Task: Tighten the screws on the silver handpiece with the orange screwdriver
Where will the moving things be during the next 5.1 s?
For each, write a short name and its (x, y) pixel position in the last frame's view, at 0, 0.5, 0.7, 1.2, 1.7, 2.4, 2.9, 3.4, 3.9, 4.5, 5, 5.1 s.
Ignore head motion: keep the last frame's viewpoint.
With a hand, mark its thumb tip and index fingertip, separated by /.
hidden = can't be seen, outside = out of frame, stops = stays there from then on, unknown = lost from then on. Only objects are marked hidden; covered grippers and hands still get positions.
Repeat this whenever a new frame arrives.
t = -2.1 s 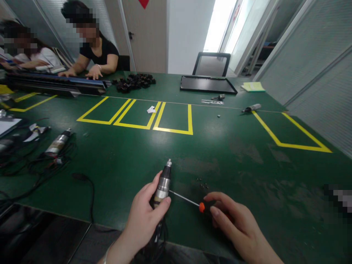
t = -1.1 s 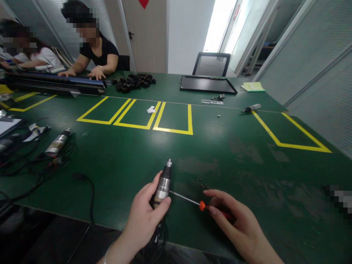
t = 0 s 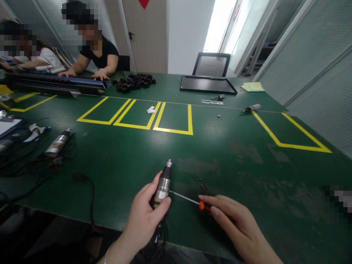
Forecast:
right hand: (208, 206)/(196, 197) (211, 210)/(203, 197) (209, 208)/(203, 204) (211, 205)/(203, 202) (209, 207)/(203, 198) (212, 209)/(207, 196) (207, 210)/(203, 203) (209, 207)/(206, 203) (210, 209)/(205, 200) (213, 209)/(208, 196) (210, 207)/(205, 207) (208, 207)/(203, 206)

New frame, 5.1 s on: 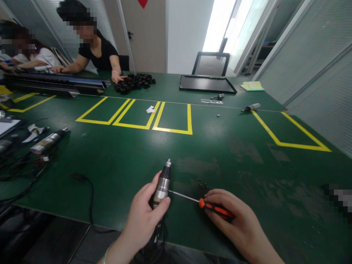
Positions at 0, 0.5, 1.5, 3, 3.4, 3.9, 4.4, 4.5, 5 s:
right hand: (207, 207)/(202, 205) (213, 202)/(204, 198) (212, 204)/(206, 194) (211, 205)/(202, 199) (211, 211)/(202, 198) (215, 203)/(208, 195) (213, 209)/(203, 200) (212, 208)/(202, 203) (209, 210)/(201, 202)

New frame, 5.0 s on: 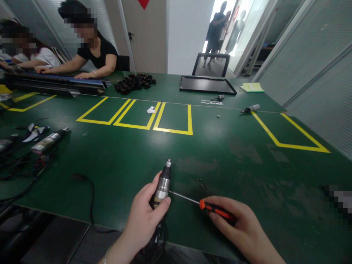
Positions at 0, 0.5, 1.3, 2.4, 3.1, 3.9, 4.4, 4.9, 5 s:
right hand: (209, 210)/(201, 203) (209, 207)/(203, 202) (210, 208)/(203, 196) (211, 209)/(204, 192) (210, 210)/(203, 196) (210, 209)/(205, 192) (212, 205)/(200, 194) (209, 210)/(201, 191) (210, 207)/(200, 188)

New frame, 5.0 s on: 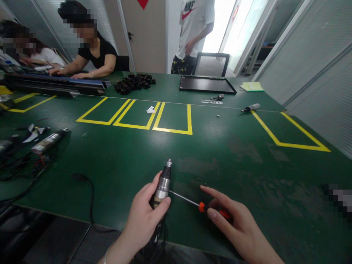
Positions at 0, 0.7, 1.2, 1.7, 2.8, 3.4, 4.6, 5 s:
right hand: (209, 207)/(200, 188) (207, 210)/(203, 190) (211, 207)/(204, 188) (213, 201)/(201, 188) (214, 209)/(206, 190) (212, 206)/(203, 190) (210, 205)/(203, 202) (211, 205)/(209, 195)

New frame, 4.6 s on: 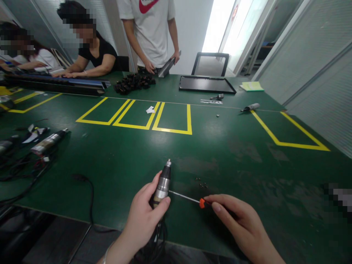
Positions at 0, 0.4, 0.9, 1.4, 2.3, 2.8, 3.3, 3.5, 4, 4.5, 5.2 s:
right hand: (210, 204)/(202, 201) (210, 205)/(209, 195) (207, 208)/(209, 203) (212, 203)/(208, 201) (211, 204)/(206, 205) (209, 205)/(203, 195) (212, 206)/(205, 198) (211, 208)/(205, 198) (212, 204)/(201, 198) (213, 210)/(203, 199) (211, 206)/(202, 197)

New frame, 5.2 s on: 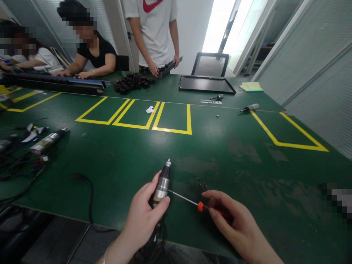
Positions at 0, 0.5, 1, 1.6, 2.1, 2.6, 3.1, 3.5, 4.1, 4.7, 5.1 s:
silver and black electric handpiece: (161, 193) (161, 193) (161, 193) (150, 194) (133, 195) (115, 199) (114, 201) (145, 203) (161, 198) (163, 194) (164, 194)
orange and black screwdriver: (202, 207) (200, 206) (205, 202) (208, 198) (237, 192) (165, 199) (201, 177) (213, 177) (236, 174) (209, 200) (207, 203)
left hand: (166, 194)/(163, 172) (166, 194)/(162, 172) (166, 195)/(163, 173) (157, 188)/(153, 176) (136, 185)/(141, 178) (114, 192)/(123, 183) (115, 195)/(121, 187) (141, 210)/(154, 194) (159, 204)/(167, 188) (166, 195)/(172, 190) (166, 198)/(169, 182)
right hand: (211, 206)/(202, 196) (208, 210)/(199, 199) (214, 206)/(205, 199) (211, 204)/(207, 192) (217, 195)/(218, 192) (161, 204)/(160, 203) (194, 180)/(192, 182) (207, 179)/(205, 181) (228, 180)/(225, 174) (216, 205)/(209, 198) (214, 206)/(206, 202)

